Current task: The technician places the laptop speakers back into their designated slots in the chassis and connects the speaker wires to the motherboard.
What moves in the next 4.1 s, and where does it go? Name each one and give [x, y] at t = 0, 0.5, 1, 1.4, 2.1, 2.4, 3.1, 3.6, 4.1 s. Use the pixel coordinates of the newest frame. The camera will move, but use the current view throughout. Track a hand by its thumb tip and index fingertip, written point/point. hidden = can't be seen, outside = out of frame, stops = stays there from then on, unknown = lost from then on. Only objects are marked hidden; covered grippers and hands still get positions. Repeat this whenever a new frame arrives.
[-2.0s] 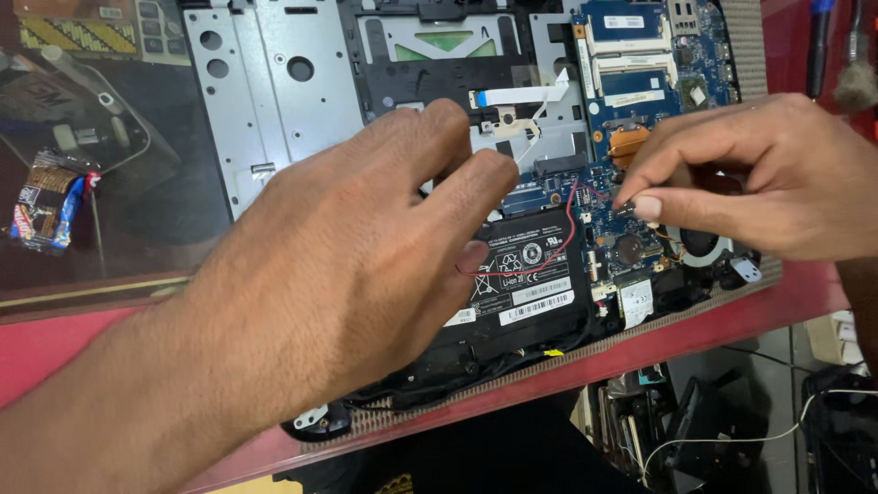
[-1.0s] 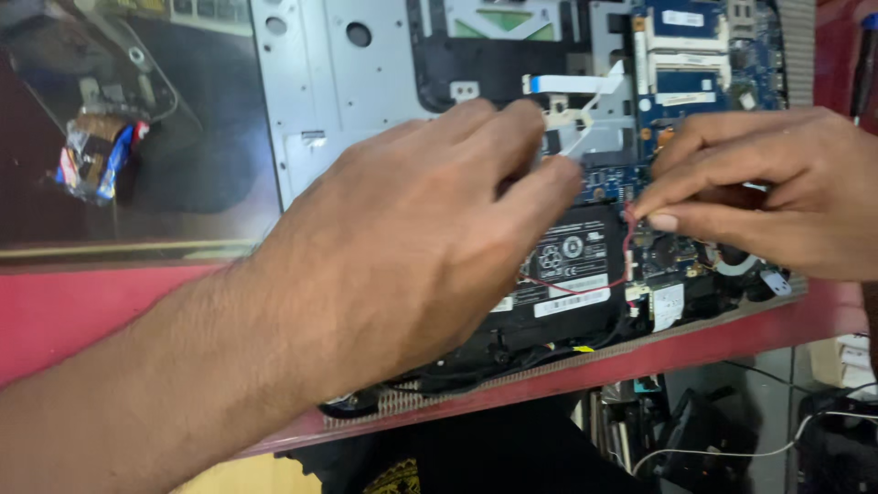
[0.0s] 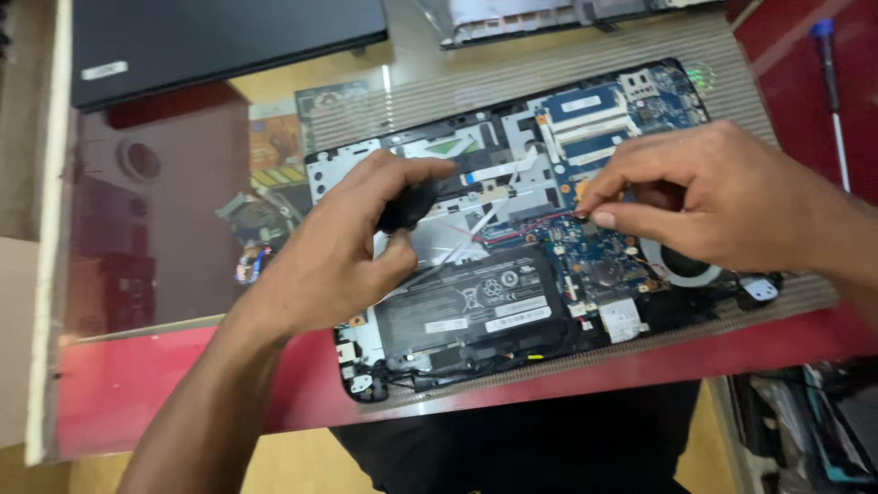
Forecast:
black laptop speaker with red wire: [407, 206] [300, 121] [333, 143] [361, 172] [388, 263] [406, 308] [384, 379] [402, 370] [406, 322]
left hand: [400, 248]/[454, 177] [317, 157]/[286, 109] [296, 162]/[294, 146] [341, 190]/[333, 172] [360, 281]/[394, 221] [389, 311]/[391, 294] [416, 357]/[395, 368] [408, 377]/[413, 354] [395, 342]/[401, 294]
right hand: [602, 230]/[583, 215] [602, 136]/[594, 134] [585, 143]/[577, 142] [593, 189]/[583, 180] [679, 226]/[661, 222] [620, 258]/[602, 262] [566, 282]/[554, 284] [561, 281]/[542, 279] [592, 298]/[579, 305]

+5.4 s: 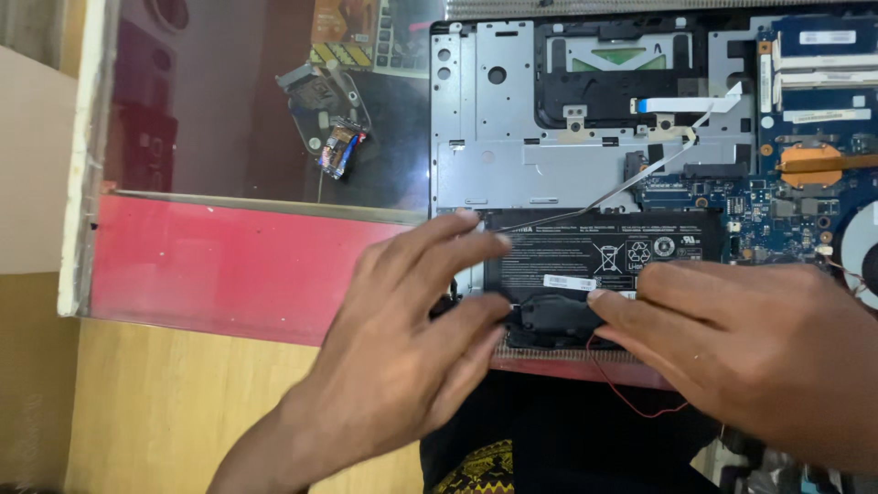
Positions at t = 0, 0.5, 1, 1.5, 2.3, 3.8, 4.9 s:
black laptop speaker with red wire: [554, 318] [550, 323] [552, 321] [545, 317] [550, 321] [571, 320] [588, 319]
left hand: [502, 333]/[500, 315] [495, 348]/[496, 323] [502, 339]/[500, 325] [499, 334]/[500, 329] [507, 343]/[521, 314] [543, 336]/[529, 317] [585, 342]/[584, 310]
right hand: [637, 370]/[601, 305] [642, 396]/[597, 322] [637, 397]/[609, 326] [619, 394]/[587, 331] [609, 381]/[593, 325] [639, 377]/[613, 331] [642, 464]/[633, 424]

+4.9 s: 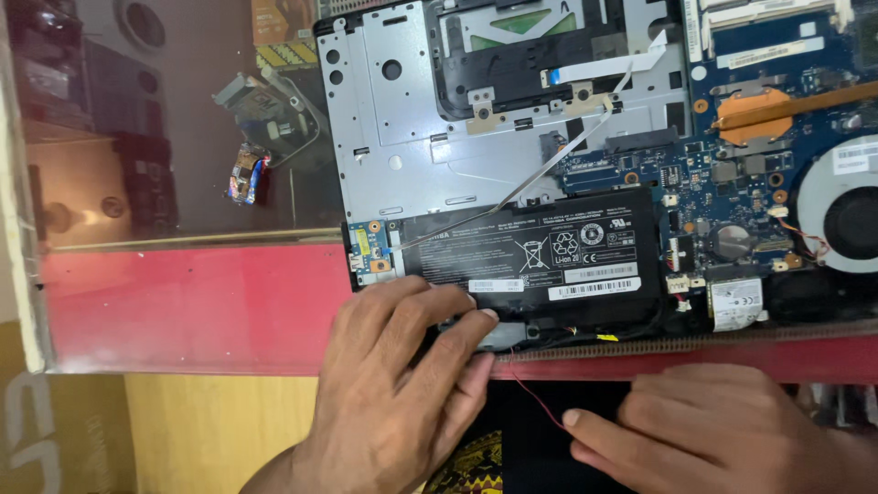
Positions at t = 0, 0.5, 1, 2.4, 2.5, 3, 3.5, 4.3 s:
black laptop speaker with red wire: [497, 333] [418, 327] [443, 339] [450, 349] [471, 340] [467, 330] [486, 326] [486, 326]
left hand: [491, 361]/[490, 325] [468, 342]/[472, 322] [483, 360]/[484, 323] [463, 373]/[476, 333] [440, 378]/[448, 327] [400, 382]/[381, 346] [431, 390]/[400, 340] [434, 341]/[451, 318]
right hand: [589, 468]/[572, 431] [560, 437]/[551, 402] [558, 437]/[544, 405] [493, 364]/[496, 331] [496, 364]/[500, 332] [497, 362]/[498, 328] [525, 361]/[520, 326] [697, 459]/[650, 425]

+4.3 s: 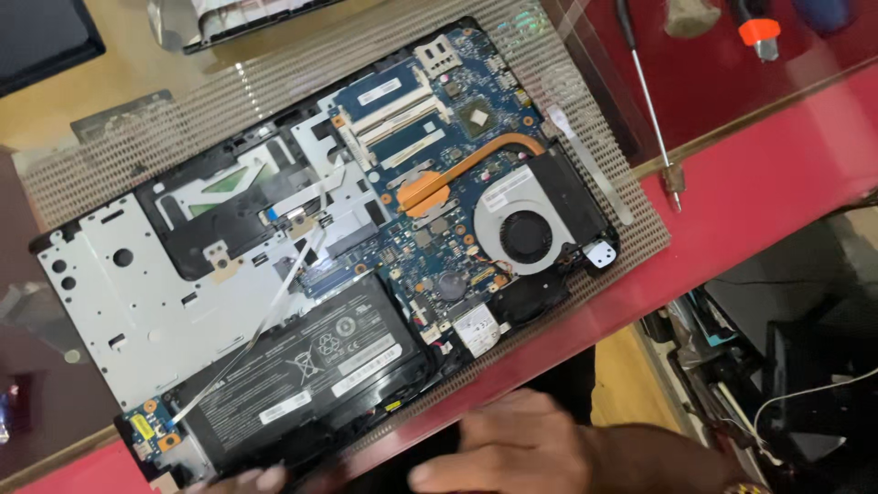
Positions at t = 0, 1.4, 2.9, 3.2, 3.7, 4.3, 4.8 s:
black laptop speaker with red wire: [310, 445] [569, 282] [575, 285] [565, 286] [569, 285] [572, 279] [573, 276]
left hand: [299, 471]/[307, 439] [569, 302]/[568, 316] [554, 312]/[562, 302] [552, 321]/[555, 304] [565, 317]/[563, 302] [567, 303]/[571, 297] [567, 300]/[566, 294]
right hand: outside/[421, 482] [704, 278]/[696, 263] [618, 281]/[616, 255] [608, 300]/[588, 282] [606, 300]/[603, 294] [604, 297]/[602, 290] [606, 294]/[605, 286]

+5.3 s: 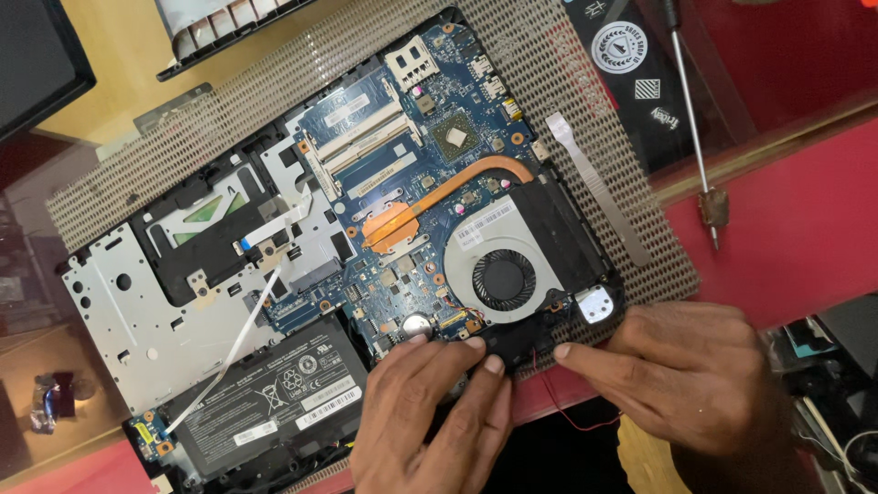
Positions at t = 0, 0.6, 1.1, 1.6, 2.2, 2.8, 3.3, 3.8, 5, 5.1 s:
left hand: [502, 374]/[500, 371] [508, 379]/[501, 369] [502, 385]/[492, 381] [504, 376]/[492, 380] [497, 390]/[491, 374] [488, 394]/[491, 389] [493, 384]/[485, 384] stops

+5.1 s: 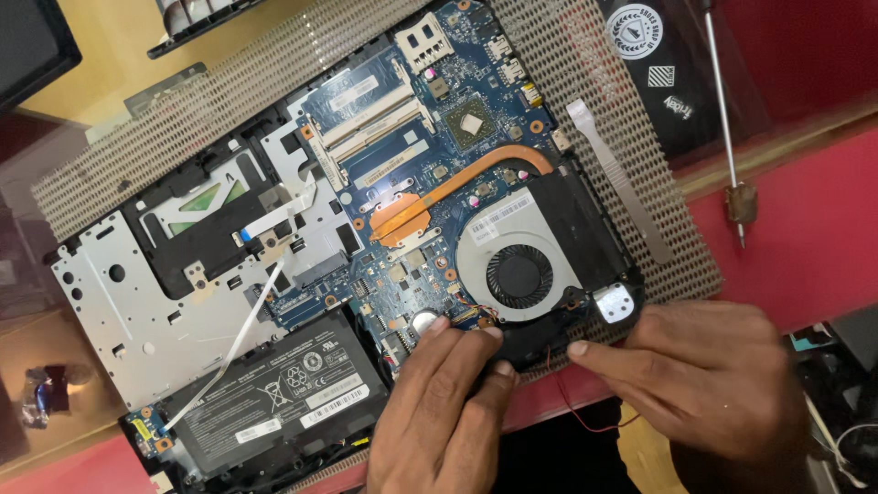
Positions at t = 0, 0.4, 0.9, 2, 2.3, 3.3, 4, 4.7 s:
black laptop speaker with red wire: [534, 340] [531, 345] [539, 335] [509, 353] [491, 354] [521, 345] [519, 365] [501, 365]
left hand: [508, 385]/[507, 387] [507, 388]/[504, 394] [521, 369]/[524, 349] [460, 434]/[477, 389] [466, 403]/[468, 385] [483, 411]/[506, 368] [477, 399]/[503, 373] [470, 438]/[485, 388]
right hand: [582, 359]/[578, 353] [578, 362]/[577, 354] [583, 362]/[577, 354] [536, 390]/[545, 370] [517, 377]/[507, 346] [717, 400]/[743, 335] [780, 421]/[740, 384] outside

